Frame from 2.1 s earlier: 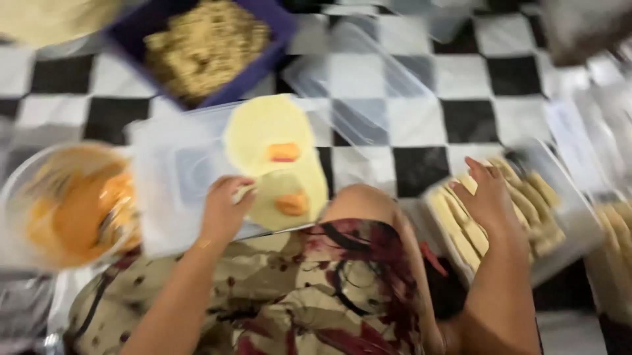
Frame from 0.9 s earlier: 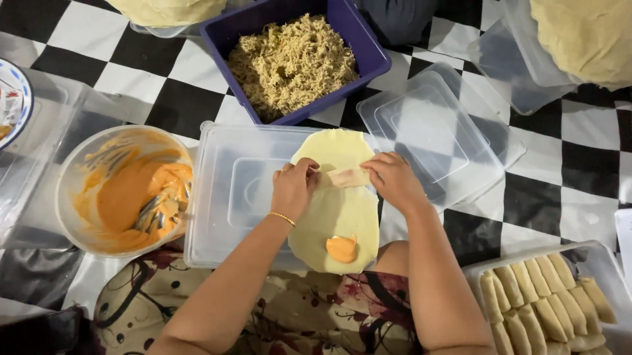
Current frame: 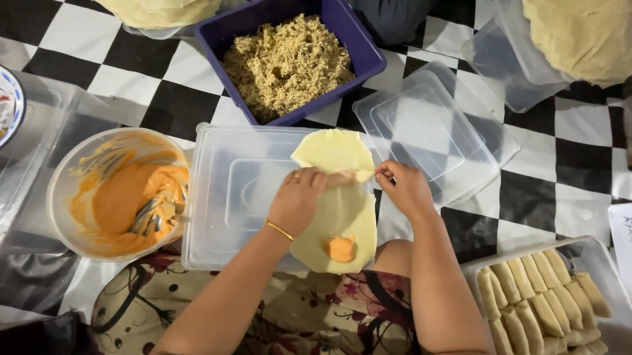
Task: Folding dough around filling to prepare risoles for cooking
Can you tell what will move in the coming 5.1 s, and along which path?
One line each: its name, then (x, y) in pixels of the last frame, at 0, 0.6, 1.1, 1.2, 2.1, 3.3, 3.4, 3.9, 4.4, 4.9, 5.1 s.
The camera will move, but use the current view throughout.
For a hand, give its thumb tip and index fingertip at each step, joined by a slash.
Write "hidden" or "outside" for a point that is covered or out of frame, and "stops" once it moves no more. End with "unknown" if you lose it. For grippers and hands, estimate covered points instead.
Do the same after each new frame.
left hand: (319, 187)/(323, 178) (332, 191)/(336, 184) (334, 193)/(325, 167) (334, 199)/(328, 175) (327, 193)/(326, 171) (343, 200)/(341, 176) (342, 198)/(337, 164) (337, 191)/(334, 171) (343, 199)/(340, 167) (334, 182)/(329, 168) (333, 171)/(324, 164)
right hand: (378, 178)/(379, 174) (349, 181)/(342, 178) (344, 189)/(341, 175) (342, 179)/(340, 168) (340, 173)/(339, 165) (363, 147)/(359, 128) (352, 153)/(353, 149) (345, 185)/(346, 173) (356, 153)/(351, 134) (347, 186)/(349, 171) (352, 175)/(353, 164)

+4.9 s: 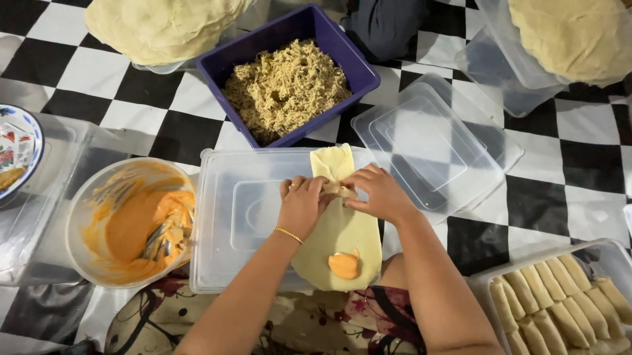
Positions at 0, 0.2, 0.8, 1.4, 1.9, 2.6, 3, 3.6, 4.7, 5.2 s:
yellow risole wrapper with orange filling: (333, 174) (334, 170) (335, 161) (335, 159) (337, 154) (347, 173) (329, 230) (392, 272) (551, 294) hidden
yellow risole wrapper with orange filling: (339, 247) (339, 247) (339, 247) (339, 247) (339, 247) (339, 247) (339, 247) (339, 247) (339, 247) (356, 253)
left hand: (333, 198)/(328, 185) (332, 187)/(323, 180) (323, 171)/(317, 159) (325, 171)/(327, 162) (325, 155)/(320, 147) (340, 186)/(349, 174) (270, 218)/(337, 208) (368, 301)/(381, 259) (294, 268)/(301, 260) (345, 289)/(337, 285)
right hand: (346, 201)/(348, 187) (350, 190)/(350, 180) (352, 163)/(350, 159) (347, 168)/(343, 161) (358, 151)/(351, 145) (343, 175)/(346, 158) (326, 320)/(331, 236) (390, 276)/(380, 247) (555, 305)/(559, 293) (380, 303)/(385, 291)

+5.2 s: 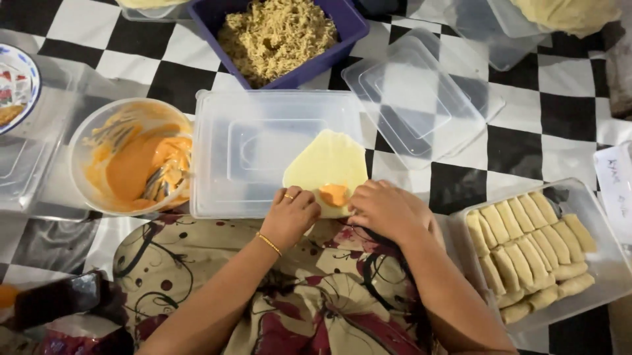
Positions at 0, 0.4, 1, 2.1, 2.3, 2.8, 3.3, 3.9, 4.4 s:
yellow risole wrapper with orange filling: (327, 174) (322, 168) (320, 166) (328, 161) (325, 164) (323, 164) (323, 161) (323, 146) (326, 140)
left hand: (320, 214)/(312, 211) (316, 187)/(308, 187) (303, 188)/(299, 183) (344, 204)/(340, 181) (313, 183)/(309, 176) (323, 205)/(325, 184) (320, 190)/(318, 179) (315, 164)/(310, 157) (316, 160)/(316, 145)
right hand: (350, 221)/(355, 211) (349, 207)/(351, 197) (331, 197)/(322, 185) (350, 176)/(352, 173) (337, 181)/(339, 177) (332, 199)/(335, 178) (340, 194)/(340, 177) (346, 160)/(342, 154) (343, 159)/(336, 143)

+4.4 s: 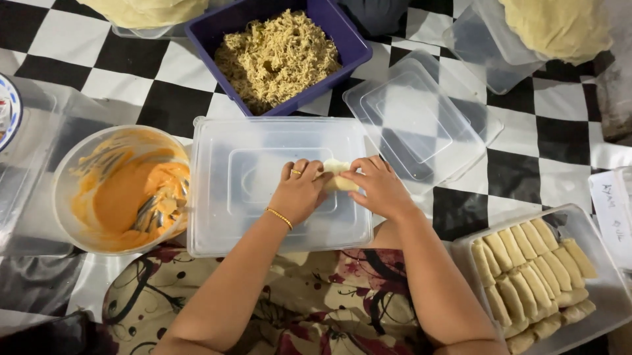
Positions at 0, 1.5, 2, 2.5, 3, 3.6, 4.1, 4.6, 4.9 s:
yellow risole wrapper with orange filling: (337, 177) (335, 183) (336, 186) (378, 194) (515, 241) (495, 256) hidden hidden hidden
left hand: (324, 195)/(325, 179) (304, 164)/(349, 163) (288, 164)/(344, 157) (347, 206)/(368, 187) (300, 217)/(308, 210) (271, 218)/(279, 214) (280, 218)/(280, 212) (295, 210)/(284, 192) (285, 206)/(275, 187)
right hand: (353, 194)/(346, 178) (334, 229)/(337, 163) (332, 233)/(339, 158) (382, 203)/(370, 185) (511, 250)/(532, 260) (502, 264)/(506, 260) (447, 282)/(449, 278) (462, 227)/(461, 218) (443, 266)/(423, 244)

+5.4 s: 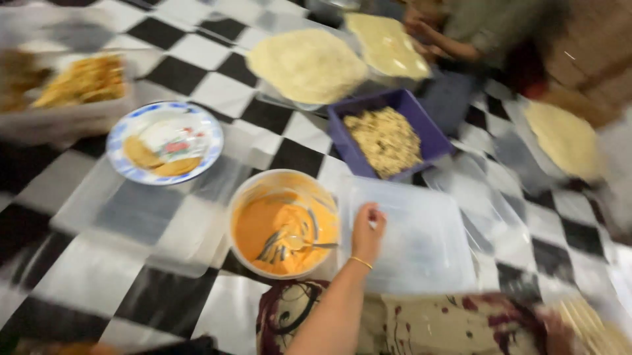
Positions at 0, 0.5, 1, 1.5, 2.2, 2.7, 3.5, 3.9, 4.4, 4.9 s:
large translucent plastic lid: (405, 237) (405, 237) (405, 237) (405, 237) (405, 237) (405, 237) (433, 229) (419, 231) (420, 231) (408, 230)
left hand: (383, 217)/(378, 206) (374, 215)/(372, 207) (373, 214)/(371, 205) (372, 214)/(370, 205) (373, 217)/(368, 209) (359, 234)/(347, 225) (376, 236)/(362, 222) (358, 232)/(352, 219) (361, 227)/(358, 216) (374, 218)/(370, 207)
right hand: (520, 294)/(506, 292) (597, 322)/(574, 312) (628, 313)/(562, 286) (623, 313)/(581, 295) (442, 293)/(445, 296) (451, 285)/(449, 276) (483, 254)/(484, 249) (500, 278)/(472, 241) (490, 151)/(469, 149) (450, 278)/(434, 228)

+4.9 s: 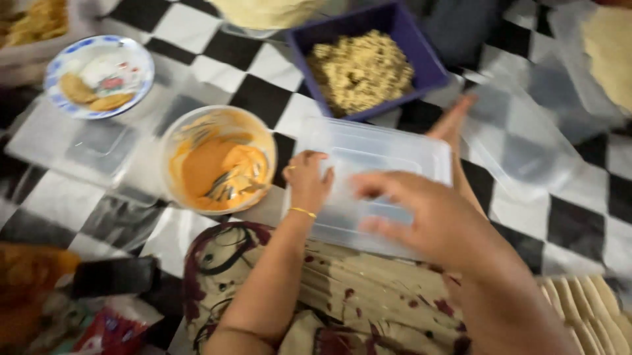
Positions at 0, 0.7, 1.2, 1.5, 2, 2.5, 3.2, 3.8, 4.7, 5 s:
sauce-coated metal spoon: (250, 183) (250, 183) (240, 184) (235, 184) (235, 179) (231, 186) (237, 184) (231, 183) (222, 181) (224, 186)
left hand: (333, 173)/(326, 159) (335, 177)/(330, 170) (255, 141)/(239, 132) (158, 157)/(145, 157) (157, 156)/(149, 157) (157, 156)/(157, 157) (158, 155)/(160, 158) (160, 156)/(162, 157) (164, 154)/(167, 157) (164, 154)/(167, 157)
right hand: (364, 238)/(355, 182) (395, 177)/(403, 169) (350, 161)/(349, 158) (247, 188)/(259, 178) (241, 157)/(246, 163) (238, 168)/(240, 174) (253, 171)/(257, 172) (239, 169)/(243, 175) (229, 178)/(233, 184) (235, 184)/(238, 188)

